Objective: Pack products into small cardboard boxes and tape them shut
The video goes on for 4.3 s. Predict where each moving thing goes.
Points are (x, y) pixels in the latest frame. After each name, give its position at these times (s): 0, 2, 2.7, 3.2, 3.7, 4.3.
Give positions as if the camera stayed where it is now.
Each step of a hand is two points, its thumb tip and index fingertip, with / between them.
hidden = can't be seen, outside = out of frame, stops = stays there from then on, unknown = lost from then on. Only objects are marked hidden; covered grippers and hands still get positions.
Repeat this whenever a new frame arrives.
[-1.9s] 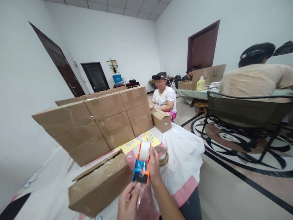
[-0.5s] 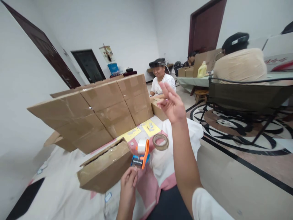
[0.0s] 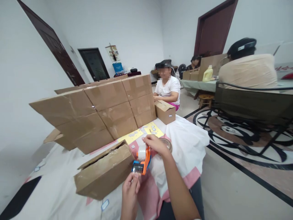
orange and blue tape dispenser: (142, 160) (141, 151) (139, 154) (154, 136) (140, 151) (140, 150)
left hand: (137, 174)/(139, 182) (141, 168)/(144, 173) (139, 173)/(140, 179) (135, 192)/(141, 190) (126, 191)/(119, 176) (114, 192)/(109, 181)
right hand: (142, 141)/(145, 146) (147, 137)/(143, 138) (146, 138)/(139, 141) (161, 130)/(154, 131) (139, 144)/(140, 145) (112, 188)/(112, 192)

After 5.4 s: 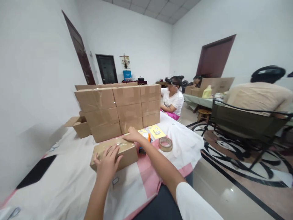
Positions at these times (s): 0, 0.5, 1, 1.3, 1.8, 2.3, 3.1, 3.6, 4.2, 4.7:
small taped cardboard box: (115, 154) (116, 156) (172, 128) (176, 125) (168, 119) stops
small cardboard box with rounded flaps: (80, 127) (80, 127) (80, 127) (80, 127) (80, 127) (75, 121) hidden hidden (107, 162) (117, 178)
yellow snack box: hidden hidden hidden hidden hidden (84, 121) (75, 130) (113, 127) (115, 118) (113, 152)
left hand: (118, 154)/(120, 147) (120, 161)/(125, 150) (139, 146)/(139, 148) (108, 138)/(108, 140) (68, 139)/(67, 139) (76, 131)/(76, 128) unknown
right hand: (121, 140)/(126, 132) (133, 173)/(139, 140) (175, 138)/(192, 126) (175, 129)/(189, 122) (135, 121)/(142, 109) (81, 133)/(81, 135) (74, 132)/(80, 122) (119, 133)/(119, 123) (130, 123)/(125, 109) (132, 151)/(119, 139)

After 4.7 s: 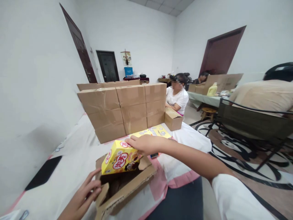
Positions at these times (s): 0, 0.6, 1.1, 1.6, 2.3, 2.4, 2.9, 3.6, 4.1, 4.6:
orange and blue tape dispenser: (154, 155) (154, 155) (154, 155) (154, 155) (154, 155) (154, 155) (154, 155) (154, 155) (151, 148) (155, 152)
small cardboard box with rounded flaps: (125, 183) (123, 179) (125, 178) (124, 177) (124, 177) (125, 174) (126, 178) (126, 173) (123, 159) (119, 159)
yellow snack box: (120, 158) (124, 175) (123, 173) (130, 171) (130, 171) (130, 171) (130, 171) hidden hidden hidden
left hand: (98, 188)/(99, 190) (99, 183)/(99, 182) (101, 181)/(102, 179) (104, 170)/(95, 159) (104, 162)/(104, 160) (105, 159)/(105, 160) (111, 166)/(112, 169) (132, 182)/(133, 165) (126, 162)/(129, 151) (149, 165)/(147, 155)
right hand: (139, 156)/(125, 144) (135, 172)/(132, 169) (132, 171)/(130, 169) (147, 158)/(142, 144) (147, 152)/(146, 146) (145, 156)/(144, 155) (154, 175)/(148, 154) (146, 161)/(144, 145) (150, 144)/(150, 143) (157, 146)/(154, 143)

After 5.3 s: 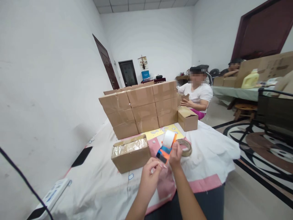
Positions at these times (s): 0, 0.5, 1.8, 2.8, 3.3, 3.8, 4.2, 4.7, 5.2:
orange and blue tape dispenser: (167, 147) (166, 150) hidden (156, 137) stops
left hand: (163, 163)/(165, 171) (161, 164)/(162, 173) (154, 187)/(154, 192) (132, 175)/(135, 172) (123, 158)/(117, 143) (127, 160)/(124, 149) (126, 159)/(127, 150) (128, 158)/(129, 151) (127, 158)/(129, 151)

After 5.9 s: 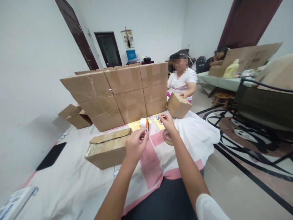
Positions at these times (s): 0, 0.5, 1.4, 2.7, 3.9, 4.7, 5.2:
small cardboard box with rounded flaps: (108, 149) (108, 149) (108, 149) (114, 147) (110, 153) (106, 153) (125, 125)
small blue-bordered label sticker: (160, 119) (161, 118) (181, 118) (146, 133) (129, 157) hidden hidden
left hand: (146, 133)/(146, 130) (161, 120)/(160, 119) (156, 127)/(155, 124) (99, 138)/(95, 139) (98, 158)/(95, 150) unknown
right hand: (159, 116)/(160, 118) (162, 117)/(162, 119) (183, 117)/(181, 120) (147, 133)/(148, 134) (130, 160)/(129, 149) (126, 165)/(124, 152) (146, 140)/(144, 130)

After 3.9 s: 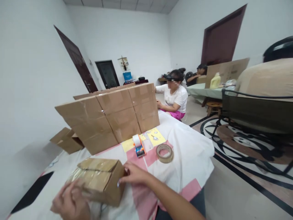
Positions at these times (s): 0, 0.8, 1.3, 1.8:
small cardboard box with rounded flaps: (98, 181) (94, 181) (113, 146) (175, 124)
right hand: (118, 188)/(119, 174) (114, 195)/(113, 178) (134, 161)/(133, 150) (182, 132)/(181, 130)

